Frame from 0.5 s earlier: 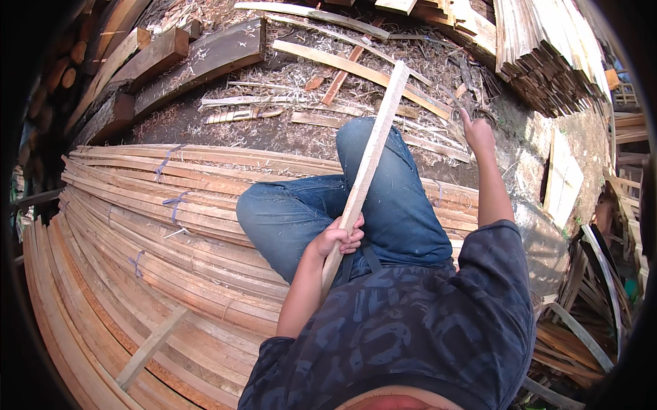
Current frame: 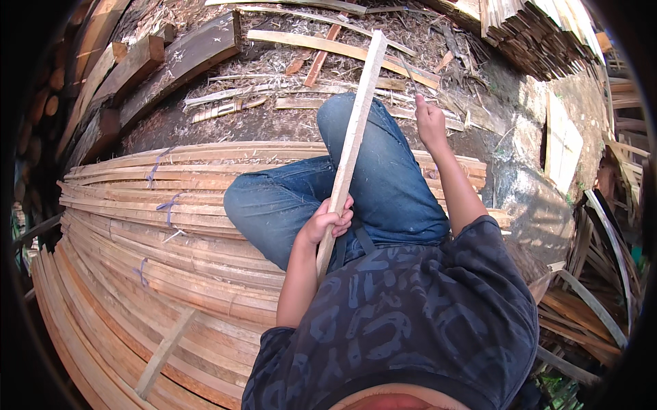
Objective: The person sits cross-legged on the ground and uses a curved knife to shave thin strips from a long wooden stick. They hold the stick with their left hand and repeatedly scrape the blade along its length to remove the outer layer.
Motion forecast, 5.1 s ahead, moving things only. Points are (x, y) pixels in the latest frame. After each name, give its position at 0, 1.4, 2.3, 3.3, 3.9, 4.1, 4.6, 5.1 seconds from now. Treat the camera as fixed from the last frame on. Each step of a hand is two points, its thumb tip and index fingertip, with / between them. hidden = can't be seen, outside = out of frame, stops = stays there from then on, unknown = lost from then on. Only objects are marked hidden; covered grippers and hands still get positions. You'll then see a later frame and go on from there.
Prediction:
long pale wooden stick: (349, 154) (348, 159) (346, 150) (347, 162) (350, 167) stops
curved knife: (413, 82) (355, 142) (341, 148) (359, 125) (405, 80) (460, 66) (366, 128) (419, 91)
left hand: (341, 222)/(346, 208) (354, 203)/(350, 209) (358, 202)/(351, 198) (354, 212)/(348, 205) (348, 220)/(345, 216) (344, 220)/(342, 218) (346, 218)/(342, 219) (349, 215)/(345, 218)
right hand: (416, 99)/(419, 123) (382, 144)/(385, 137) (375, 141)/(381, 137) (383, 146)/(389, 151) (411, 115)/(419, 111) (453, 98)/(453, 104) (392, 149)/(395, 142) (430, 130)/(430, 128)

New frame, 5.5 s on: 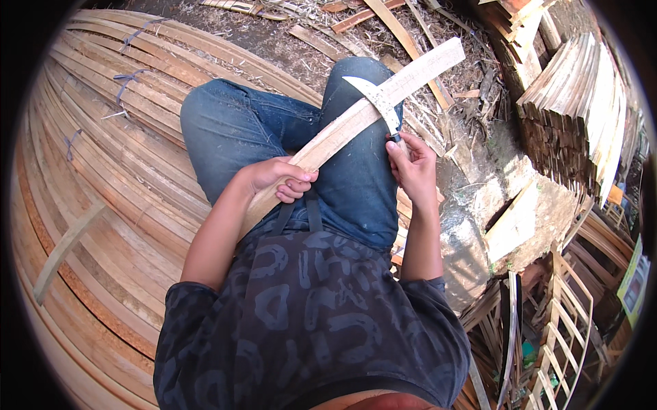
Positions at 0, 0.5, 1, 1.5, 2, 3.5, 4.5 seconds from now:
curved knife: (382, 105) (415, 111) (496, 111) (387, 103) (430, 112) (382, 113) (397, 106)
right hand: (394, 141)/(397, 134) (426, 147)/(415, 143) (470, 140)/(473, 137) (408, 137)/(406, 133) (440, 150)/(430, 145) (388, 153)/(405, 145) (402, 146)/(416, 141)

